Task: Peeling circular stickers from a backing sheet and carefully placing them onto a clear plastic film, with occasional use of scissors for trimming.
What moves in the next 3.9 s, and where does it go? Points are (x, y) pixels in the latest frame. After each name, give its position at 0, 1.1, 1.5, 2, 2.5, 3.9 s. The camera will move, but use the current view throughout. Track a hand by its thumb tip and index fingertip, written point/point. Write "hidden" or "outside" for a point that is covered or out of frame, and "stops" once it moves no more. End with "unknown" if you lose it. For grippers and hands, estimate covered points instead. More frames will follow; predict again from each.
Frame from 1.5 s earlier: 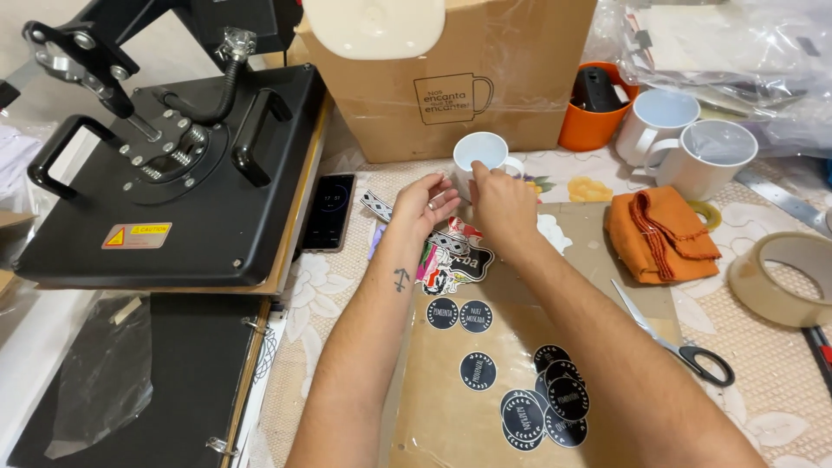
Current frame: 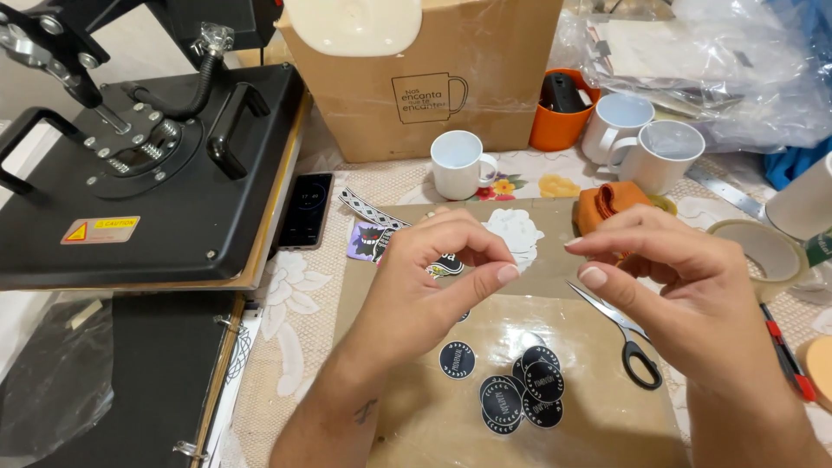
strip of clear tape: (546, 260) (524, 288) (510, 313) (512, 317) (507, 287) (493, 289)
left hand: (516, 268)/(509, 270) (489, 316)/(484, 314) (477, 312)/(497, 344) (479, 321)/(485, 339) (468, 302)/(480, 299) (463, 292)/(468, 278)
right hand: (582, 272)/(572, 251) (570, 289)/(572, 288) (550, 314)/(545, 307) (546, 317)/(539, 308) (539, 302)/(531, 291) (525, 289)/(516, 293)

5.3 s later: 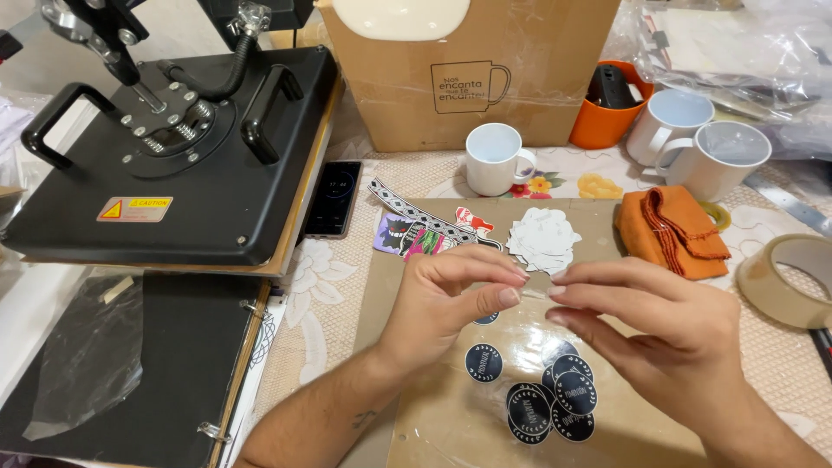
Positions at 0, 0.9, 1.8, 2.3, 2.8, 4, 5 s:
black-handled scissors: hidden (685, 334) (640, 409) (642, 346) (634, 364) (659, 377) (659, 377)
round black label sticker: (484, 363) (484, 363) (484, 363) (484, 363) hidden (486, 360) (547, 440)
strip of clear tape: (536, 291) (568, 316) (613, 327) (592, 318) (605, 260) hidden hidden
left hand: (518, 295)/(520, 280) (544, 325)/(545, 308) (594, 331)/(596, 321) (592, 345)/(569, 302) (596, 303)/(592, 268) (457, 433)/(393, 326) (512, 450)/(519, 455)
right hand: (552, 319)/(557, 300) (696, 375)/(694, 328) (563, 423)/(593, 397) (593, 357)/(624, 352) (607, 349)/(628, 344) (516, 362)/(510, 358) (592, 465)/(565, 453)

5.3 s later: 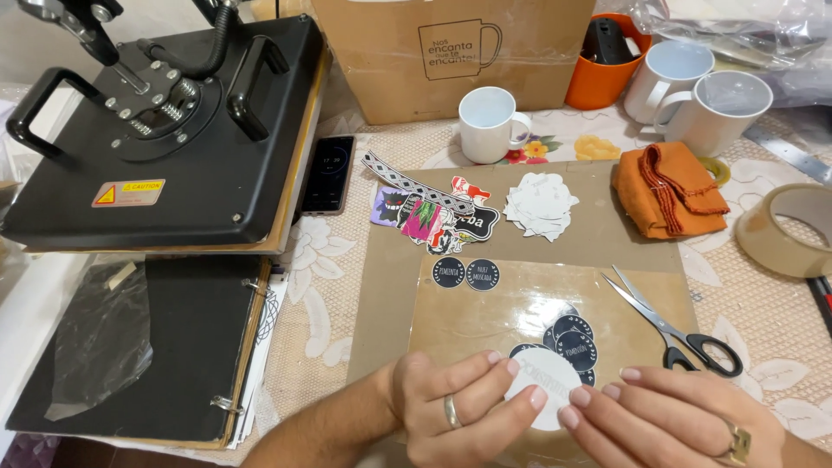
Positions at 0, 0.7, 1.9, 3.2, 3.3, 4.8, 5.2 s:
black-handled scissors: (670, 330) (670, 330) (670, 330) (670, 330) (670, 330) (623, 359) (626, 309)
round black label sticker: (542, 386) (542, 363) (521, 276) stops
left hand: (520, 416)/(536, 394) (483, 388)/(506, 344) (504, 314)/(486, 241) (477, 274)/(481, 261) (474, 270)/(480, 261) (589, 307)/(599, 300) (582, 308)/(573, 283)
right hand: (594, 414)/(563, 407) (583, 381)/(572, 376) (536, 282)/(547, 251) (623, 289)/(620, 271) (666, 311)/(655, 302) (562, 382)/(589, 361) (613, 315)/(629, 313)

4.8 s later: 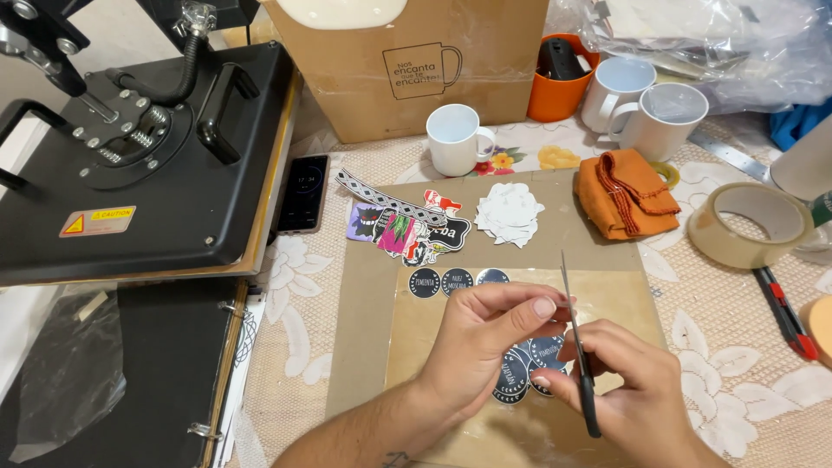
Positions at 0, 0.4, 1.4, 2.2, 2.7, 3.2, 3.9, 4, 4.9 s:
black-handled scissors: (578, 351) (583, 306) (681, 341) stops
round black label sticker: (547, 348) (547, 348) (550, 340) (574, 374) (564, 375) (570, 370) (554, 319) (551, 253) (529, 282)
left hand: (551, 305)/(560, 299) (543, 307)/(531, 283) (510, 282)/(497, 222) (551, 421)/(573, 409) (552, 393)/(572, 396) (533, 384)/(561, 375) (450, 447)/(509, 300) (514, 320)/(486, 251) (512, 365)/(483, 276)
right hand: (534, 380)/(557, 358) (579, 313)/(594, 311) (556, 371)/(555, 328) (606, 388)/(587, 387) (613, 415)/(583, 392) (621, 412)/(580, 386) (598, 358)/(570, 333) (567, 264)/(573, 263) (547, 287)/(562, 276)

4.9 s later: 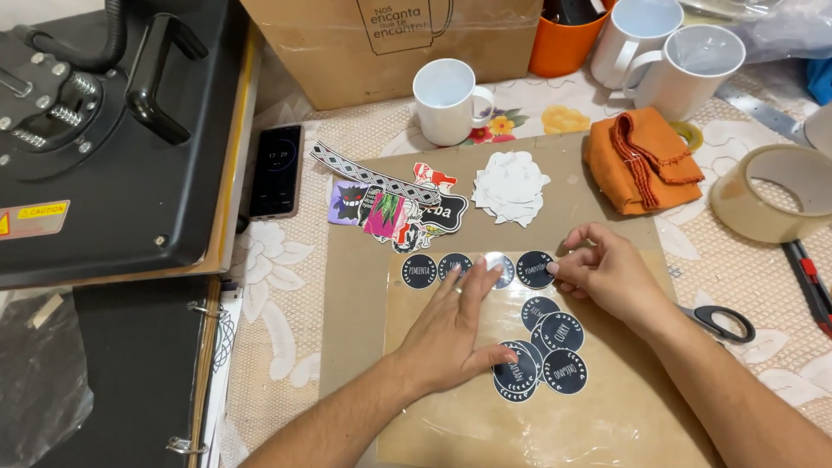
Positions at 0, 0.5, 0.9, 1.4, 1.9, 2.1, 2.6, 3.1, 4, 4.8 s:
round black label sticker: (499, 269) (499, 269) (499, 269) (498, 287) (517, 305) (537, 309) (548, 306) (567, 312) (531, 304) (465, 373)
round black label sticker: (536, 269) (542, 263) (551, 244) (555, 244) (540, 249) stops
small piece of clear tape: hidden hidden hidden hidden hidden hidden hidden hidden (522, 277) (561, 296)
left hand: (516, 359)/(483, 262) (518, 347)/(493, 265) (501, 282)/(528, 247) (480, 297)/(440, 239) (496, 314)/(449, 245) (513, 320)/(451, 239) (521, 326)/(418, 248) (526, 335)/(426, 269) (505, 288)/(420, 187) (486, 310)/(466, 237)
right hand: (551, 266)/(568, 254) (558, 264)/(575, 251) (562, 252)/(577, 241) (562, 252)/(566, 247) (545, 262)/(537, 255) (566, 252)/(570, 236) (559, 294)/(603, 280) (577, 297)/(603, 298) (530, 335)/(557, 308) (565, 309)/(575, 314)

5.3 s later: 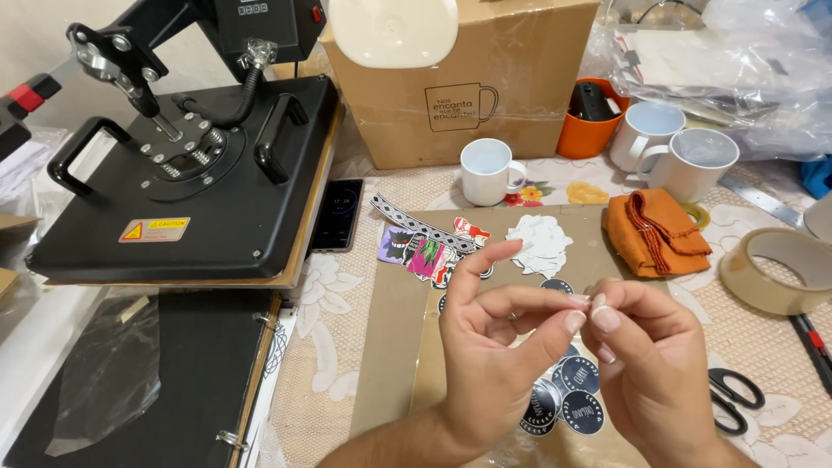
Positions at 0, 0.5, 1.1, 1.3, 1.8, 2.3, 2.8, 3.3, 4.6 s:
small piece of clear tape: (584, 302) (581, 307) (577, 310) (581, 323) (594, 313) (578, 324) (577, 314) (568, 300) (566, 301)
left hand: (578, 320)/(524, 251) (566, 319)/(511, 214) (562, 314)/(525, 242) (568, 315)/(531, 245) (562, 418)/(570, 412) (558, 417)/(571, 418) (566, 320)/(496, 250) (547, 295)/(450, 194) (562, 308)/(474, 198)
right hand: (596, 311)/(594, 318) (594, 324)/(591, 301) (586, 327)/(603, 301) (587, 326)/(598, 328) (605, 324)/(615, 335) (580, 326)/(593, 330) (576, 329)/(583, 325) (585, 311)/(589, 314) (569, 304)/(577, 311)

